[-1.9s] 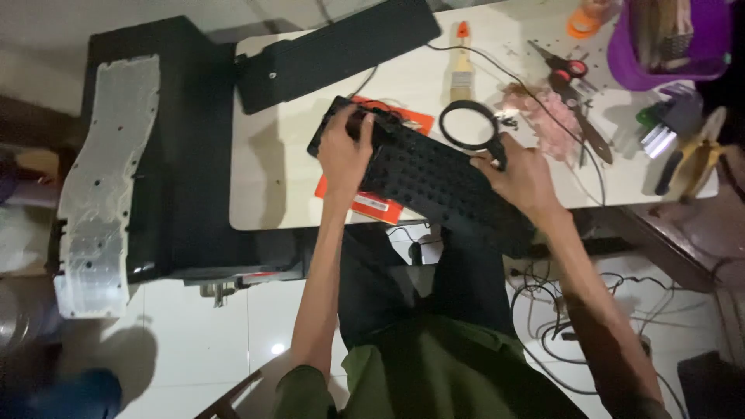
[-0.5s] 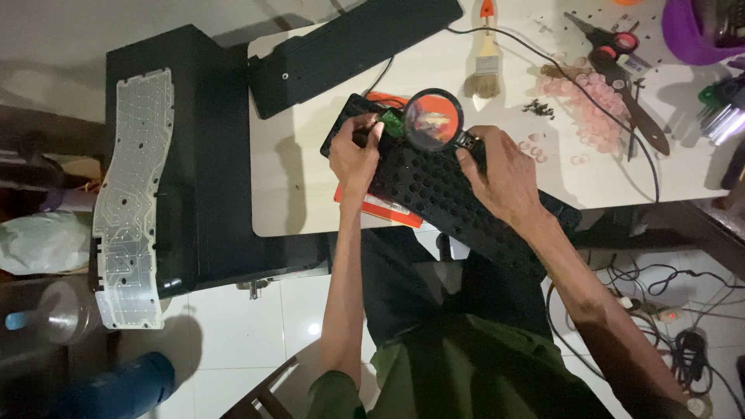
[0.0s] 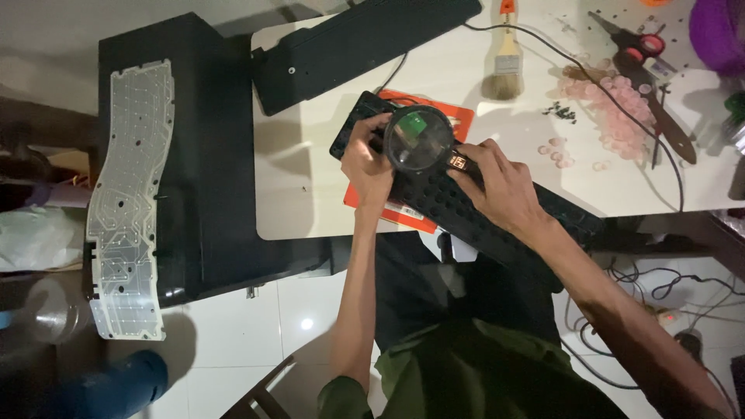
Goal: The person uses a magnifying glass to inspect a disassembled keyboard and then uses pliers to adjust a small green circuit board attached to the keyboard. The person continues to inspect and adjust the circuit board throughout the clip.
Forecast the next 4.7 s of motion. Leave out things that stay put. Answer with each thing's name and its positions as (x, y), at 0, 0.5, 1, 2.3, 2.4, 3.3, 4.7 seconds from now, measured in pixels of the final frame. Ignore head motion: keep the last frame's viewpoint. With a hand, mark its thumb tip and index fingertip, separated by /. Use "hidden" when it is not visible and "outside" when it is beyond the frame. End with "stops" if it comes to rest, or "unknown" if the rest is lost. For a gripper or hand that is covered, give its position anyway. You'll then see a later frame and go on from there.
black magnifying glass: (426, 143) (433, 144) (469, 111) (510, 183) (512, 184) (510, 231) (494, 258)
black keyboard frame: (456, 200) (456, 200) (458, 184) (459, 240) (460, 243) (461, 263) (456, 271)
small green circuit board: (410, 125) (410, 118) (412, 112) (438, 158) (440, 161) (470, 206) (468, 199)
left hand: (403, 126)/(389, 118) (396, 121)/(393, 117) (399, 116)/(389, 112) (424, 149)/(414, 141) (427, 153)/(418, 141) (465, 183)/(461, 187) (467, 186)/(455, 186)
right hand: (452, 170)/(459, 149) (455, 174)/(464, 154) (472, 155)/(496, 148) (478, 213)/(498, 224) (482, 216)/(498, 220) (492, 252)/(507, 255) (502, 294)/(523, 287)

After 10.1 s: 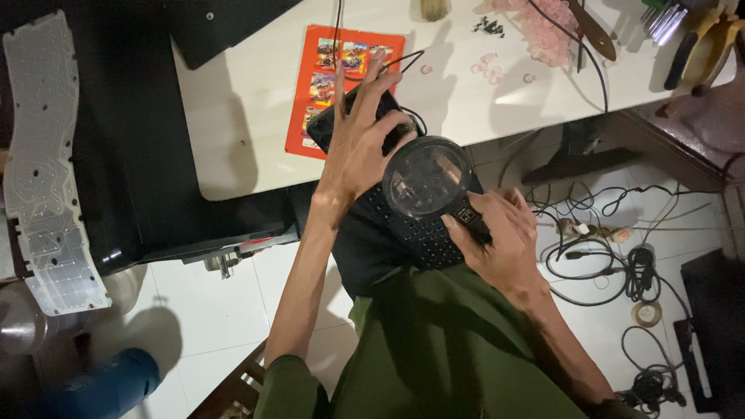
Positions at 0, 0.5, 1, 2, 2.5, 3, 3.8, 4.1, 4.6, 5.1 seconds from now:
left hand: (416, 128)/(406, 128) (399, 121)/(401, 134) (400, 125)/(409, 130) (408, 130)/(408, 130) stops

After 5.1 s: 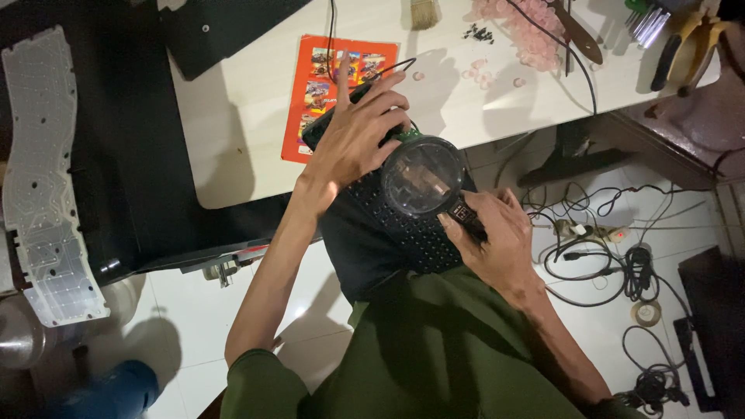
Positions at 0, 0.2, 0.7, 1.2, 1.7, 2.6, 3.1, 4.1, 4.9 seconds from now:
left hand: (401, 139)/(402, 134) (400, 138)/(401, 135) (401, 134)/(399, 132) (401, 137)/(405, 129) (405, 138)/(407, 129) (412, 124)/(399, 127) (405, 116)/(399, 129) (404, 127)/(400, 130) (392, 123)/(397, 130)

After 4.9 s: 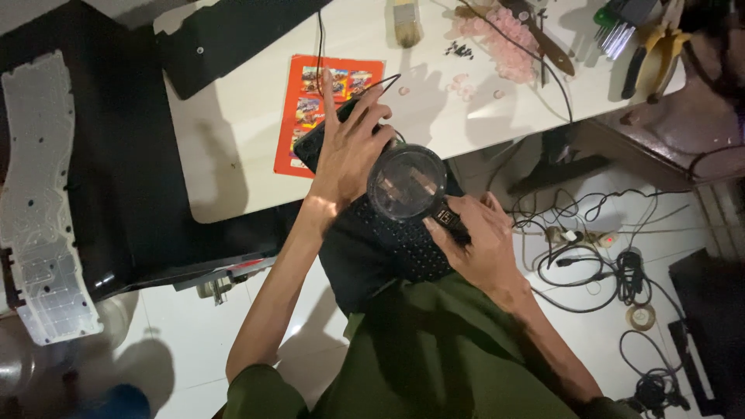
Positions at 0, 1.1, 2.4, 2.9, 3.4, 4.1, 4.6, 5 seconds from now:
black magnifying glass: (417, 191) (411, 186) (339, 152) (352, 156) (346, 152) (362, 175) (402, 182) (409, 184)
red and black scissors: hidden outside outside outside outside outside (503, 33) (430, 181)
left hand: (381, 137)/(386, 143) (385, 164)/(389, 143) (349, 188)/(337, 169) (359, 186)/(345, 170) (353, 182)/(339, 167) (347, 202)/(335, 185) (379, 210)/(372, 189) (378, 213)/(374, 185)
right hand: (429, 224)/(444, 208) (422, 216)/(428, 204) (445, 185)/(446, 159) (621, 73)/(678, 41) (550, 35)/(552, 10) outside (504, 42)/(493, 37) (429, 196)/(428, 204)

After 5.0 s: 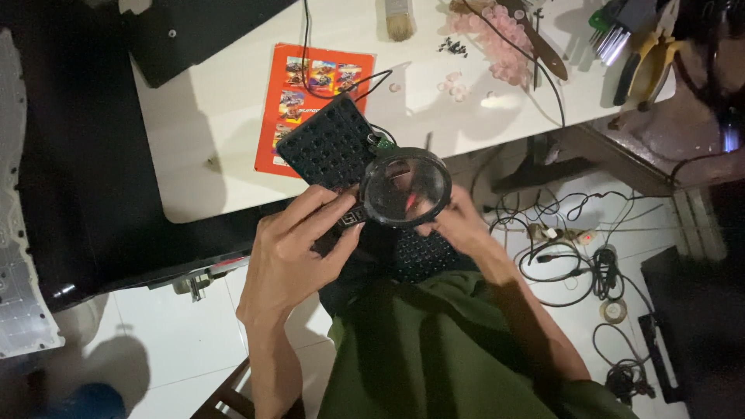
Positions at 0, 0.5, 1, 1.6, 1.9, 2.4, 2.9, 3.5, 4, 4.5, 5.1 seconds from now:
black magnifying glass: (395, 194) (397, 192) (387, 187) (264, 90) (390, 167) (441, 182) (413, 190) (414, 190) (413, 189) (412, 190) (407, 181)
small green circuit board: (383, 144) (383, 144) (383, 144) (383, 144) (383, 144) (383, 144) (393, 140) (393, 133) (393, 132) (388, 136) (386, 135)
red and black scissors: (417, 186) (406, 197) (402, 197) (441, 188) (451, 196) (467, 219) (460, 235) (464, 240) (464, 238) (458, 237) (449, 227)
left hand: (361, 224)/(357, 195) (363, 224)/(360, 195) (354, 219)/(352, 188) (260, 122)/(250, 112) (397, 202)/(381, 193) (400, 187)/(404, 187) (379, 156)/(388, 129) (376, 146)/(390, 130) (374, 144)/(385, 132) (381, 143)/(383, 134) (373, 149)/(380, 137)
right hand: (415, 202)/(414, 210) (406, 216)/(388, 197) (418, 216)/(398, 217) (420, 186)/(432, 172) (416, 202)/(428, 186) (454, 229)/(458, 226) (445, 238)/(440, 226) (435, 257)/(436, 220) (442, 240)/(429, 222) (443, 246)/(437, 216) (420, 252)/(426, 213)

